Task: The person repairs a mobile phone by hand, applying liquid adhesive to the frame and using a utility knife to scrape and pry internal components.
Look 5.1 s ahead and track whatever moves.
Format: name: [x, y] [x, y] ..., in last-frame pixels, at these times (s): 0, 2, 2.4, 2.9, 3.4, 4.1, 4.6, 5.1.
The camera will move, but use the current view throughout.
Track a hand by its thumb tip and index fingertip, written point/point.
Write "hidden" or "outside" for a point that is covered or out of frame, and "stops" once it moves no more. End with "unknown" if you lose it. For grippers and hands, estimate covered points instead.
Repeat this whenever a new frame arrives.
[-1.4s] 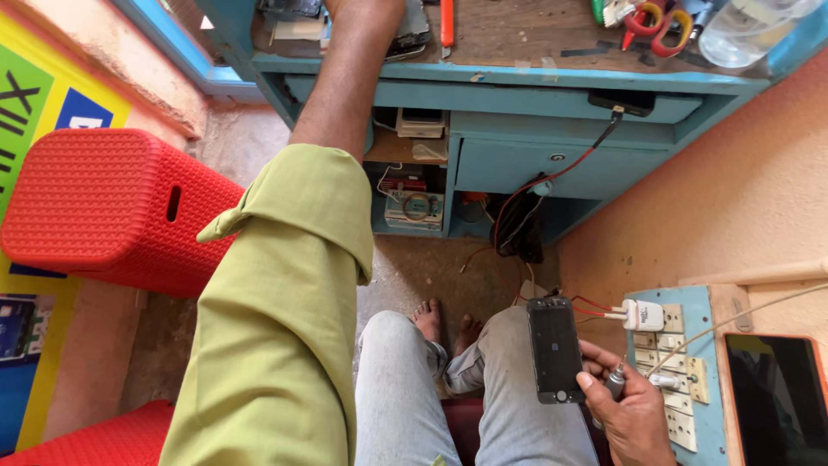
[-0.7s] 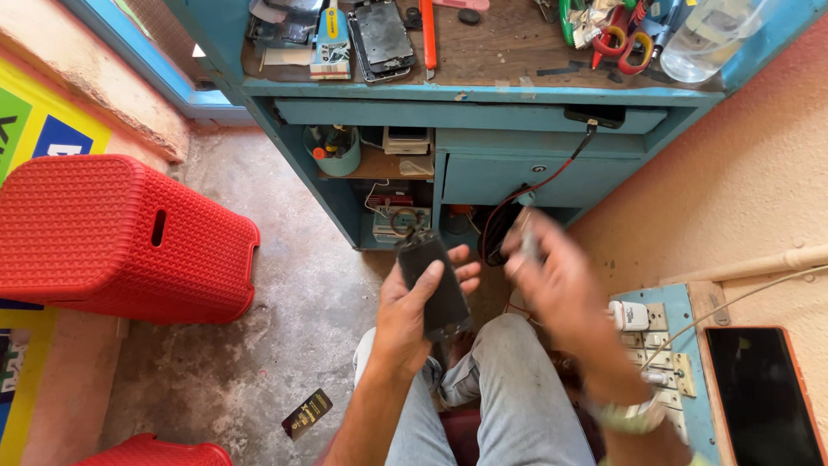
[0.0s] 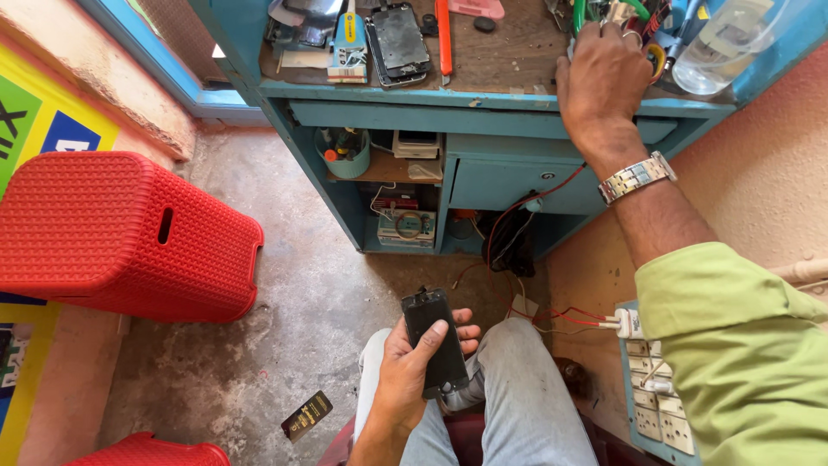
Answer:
black phone screen assembly: [435, 342] [454, 315] [463, 435] outside outside outside outside [459, 464]
yellow squeeze bottle with black nozzle: hidden hidden [587, 360] [550, 413] [540, 408] [547, 406] [544, 400] [534, 410]
left hand: [440, 320]/[446, 309] [457, 303]/[464, 283] [466, 415]/[476, 384] [461, 464]/[471, 430] [459, 458]/[469, 427] [453, 465]/[472, 430] [455, 460]/[471, 426] [460, 444]/[466, 412]
right hand: [560, 61]/[590, 44] [562, 72]/[580, 31] [561, 370]/[577, 323] [544, 434]/[524, 391] [541, 433]/[512, 388] [548, 434]/[518, 382] [548, 427]/[514, 377] [535, 435]/[505, 384]

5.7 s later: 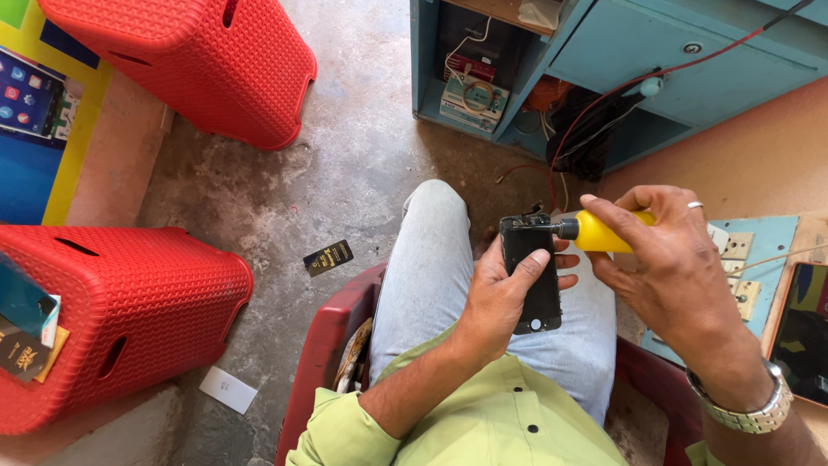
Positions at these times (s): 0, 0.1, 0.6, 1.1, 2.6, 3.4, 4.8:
black phone screen assembly: [530, 273] [531, 272] [530, 271] [531, 270] [488, 228] [483, 227] [508, 219]
yellow squeeze bottle with black nozzle: [604, 230] [603, 228] [602, 227] [603, 229] outside hidden hidden
left hand: [542, 252]/[548, 230] [542, 252]/[549, 230] [540, 249]/[545, 229] [540, 248]/[546, 232] [495, 207]/[502, 202] [490, 211]/[497, 205] [514, 194]/[522, 184]
right hand: [596, 259]/[587, 201] [596, 258]/[585, 199] [597, 256]/[583, 198] [597, 256]/[583, 198] outside unknown

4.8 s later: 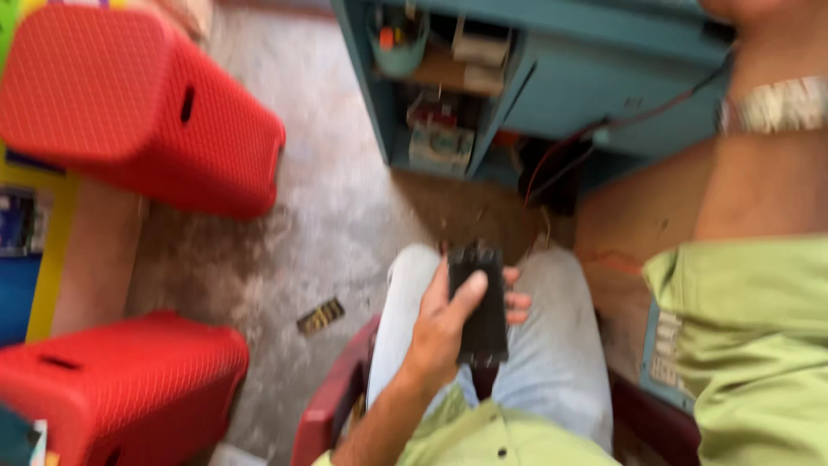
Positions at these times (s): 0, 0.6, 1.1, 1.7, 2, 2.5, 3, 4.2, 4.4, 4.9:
black phone screen assembly: [477, 306] [510, 389] [515, 408] [513, 410] [513, 409] [512, 411] [511, 411] [508, 417] [507, 417] [507, 425]
orange utility knife: hidden [643, 335] [632, 387] [619, 387] [619, 388] [614, 381] [610, 379] [603, 375] [611, 385] [614, 390]
left hand: [478, 282]/[488, 262] [509, 358]/[521, 340] [512, 377]/[518, 355] [511, 378]/[516, 356] [511, 379]/[516, 359] [512, 380]/[518, 358] [510, 378]/[515, 358] [510, 375]/[505, 351] stops
right hand: outside/[624, 4] [619, 328]/[604, 312] [579, 364]/[587, 346] [573, 365]/[575, 350] [571, 365]/[576, 352] [573, 362]/[574, 347] [573, 362]/[573, 346] [565, 361]/[564, 347] [568, 366]/[567, 354] [568, 371]/[569, 357]

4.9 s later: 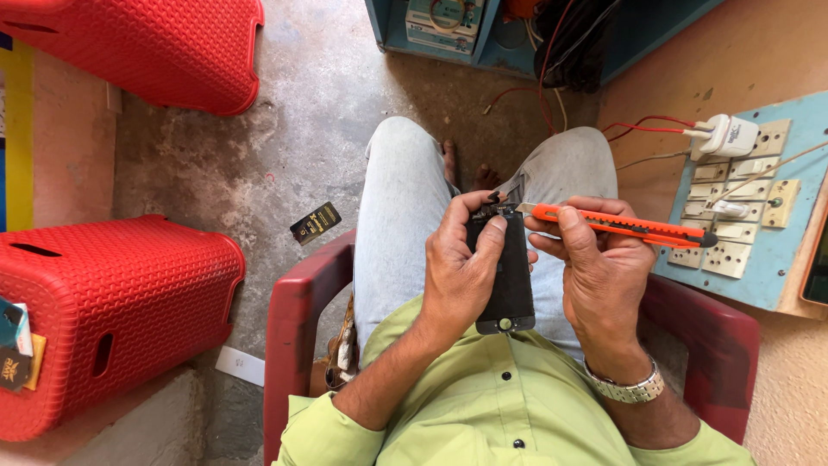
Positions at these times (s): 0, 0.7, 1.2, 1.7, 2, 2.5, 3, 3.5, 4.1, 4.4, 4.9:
orange utility knife: [621, 225] [610, 220] [607, 235] [605, 228] [603, 227] [600, 226] [599, 226] [599, 227] [603, 229] [610, 231] [614, 233]
right hand: [571, 214]/[572, 203] [560, 213]/[562, 203] [554, 217]/[563, 209] [559, 213]/[563, 206] stops

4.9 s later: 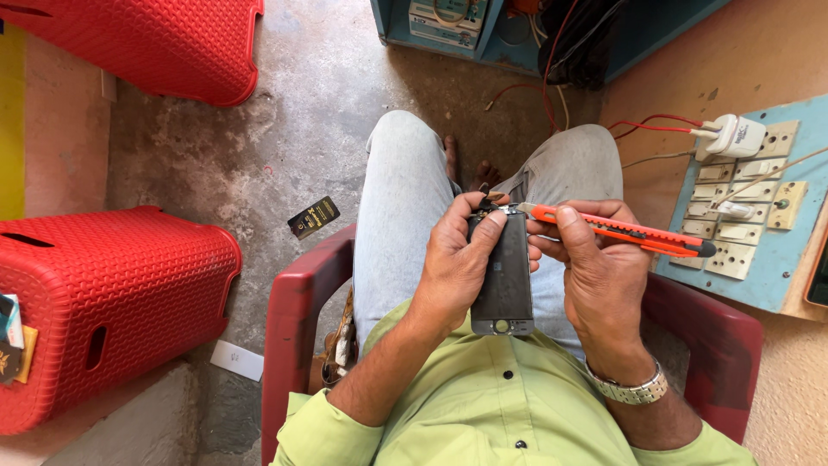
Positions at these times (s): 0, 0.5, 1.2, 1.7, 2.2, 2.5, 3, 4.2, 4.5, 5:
orange utility knife: [620, 232] [630, 231] [628, 239] [622, 245] [611, 250] [617, 251] [620, 252] [624, 232] stops
left hand: [498, 213]/[506, 201] [502, 218]/[509, 206] [503, 219]/[511, 208] [498, 215]/[512, 206] [498, 216]/[511, 205] [499, 215]/[514, 205] [500, 216]/[515, 206] [491, 230]/[507, 196] stops
right hand: [571, 211]/[573, 208] [588, 213]/[581, 207] [570, 218]/[577, 215] [555, 220]/[572, 216] [549, 224]/[567, 217] [554, 224]/[571, 221] [557, 223]/[572, 221] [568, 209]/[574, 211] [570, 206]/[573, 210] [574, 206]/[577, 207]

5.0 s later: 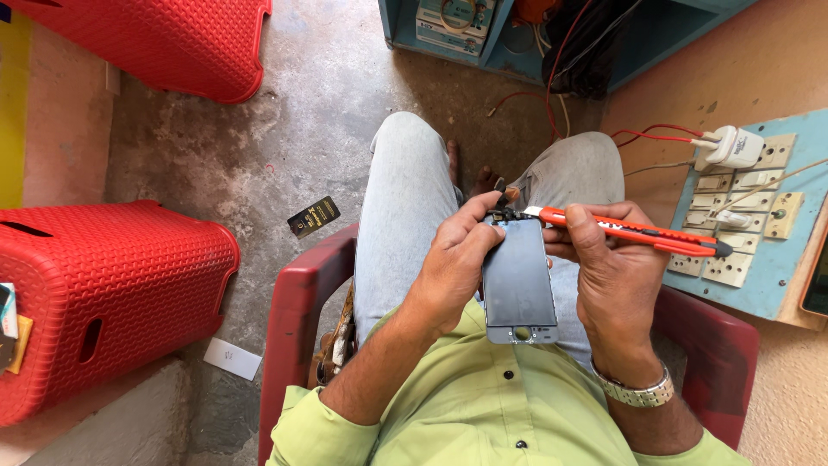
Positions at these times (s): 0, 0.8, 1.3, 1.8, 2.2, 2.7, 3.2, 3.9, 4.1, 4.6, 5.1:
black phone screen assembly: [517, 278] [521, 267] [524, 270] [521, 264] [519, 261] [515, 264] [512, 276] [512, 281] [512, 280] [510, 266] [506, 270]
orange utility knife: [631, 232] [643, 240] [603, 237] [602, 252] [594, 238] [597, 233] [600, 226] [593, 223] [595, 220] [591, 233] [588, 243]
left hand: [498, 230]/[507, 198] [506, 231]/[499, 203] [512, 250]/[521, 218] [509, 252]/[518, 228] [509, 252]/[517, 223] [508, 247]/[504, 217] [501, 234]/[500, 218] [491, 229]/[497, 218] [488, 239]/[496, 214] [505, 242]/[504, 225] [511, 244]/[504, 221]
right hand: [579, 210]/[581, 211] [603, 215]/[603, 211] [551, 238]/[556, 205] [533, 251]/[544, 226] [526, 249]/[541, 226] [534, 249]/[541, 229] [531, 250]/[536, 233] [532, 245]/[535, 232] [536, 240]/[536, 230] [526, 244]/[540, 227] [535, 243]/[550, 224]

